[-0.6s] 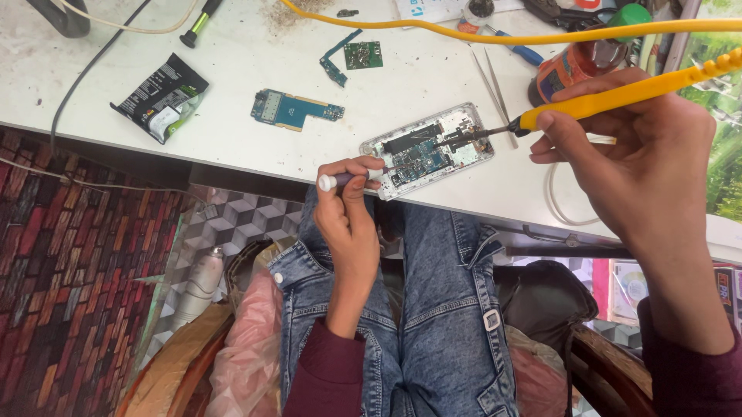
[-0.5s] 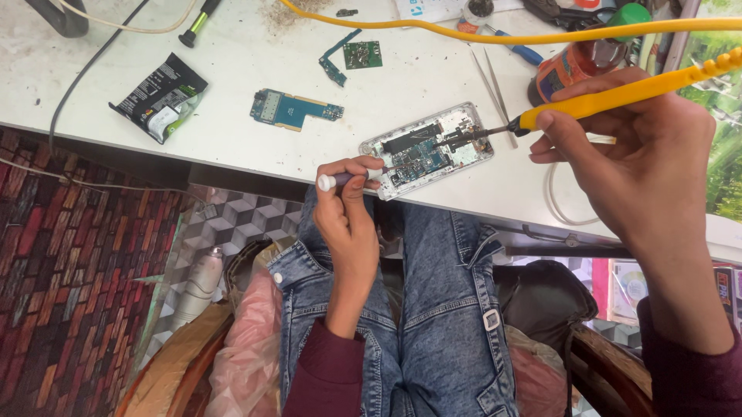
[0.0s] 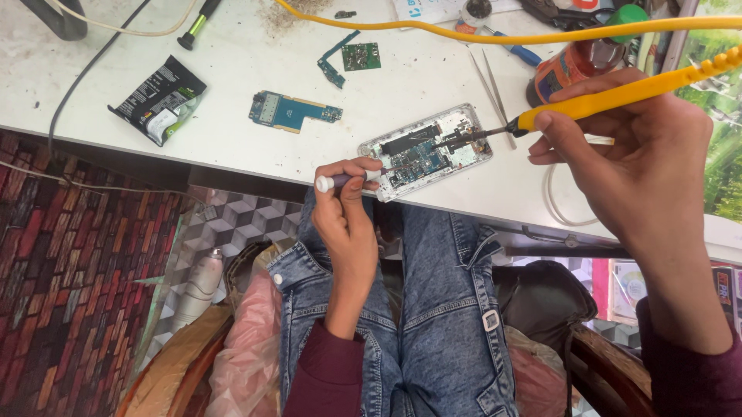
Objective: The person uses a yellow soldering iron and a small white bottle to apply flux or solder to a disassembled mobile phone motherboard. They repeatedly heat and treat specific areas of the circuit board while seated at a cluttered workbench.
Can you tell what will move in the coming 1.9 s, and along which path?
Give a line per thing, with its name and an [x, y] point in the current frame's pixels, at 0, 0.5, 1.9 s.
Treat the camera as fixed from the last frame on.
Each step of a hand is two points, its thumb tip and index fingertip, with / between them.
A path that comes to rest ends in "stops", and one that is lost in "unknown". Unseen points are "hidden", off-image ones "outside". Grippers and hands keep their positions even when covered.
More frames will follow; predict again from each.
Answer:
small bottle-like purple tool with white cap: [344, 181] [345, 180] [128, 136]
left hand: [349, 171]/[362, 169] [348, 170]/[362, 168] [154, 103]/[150, 97]

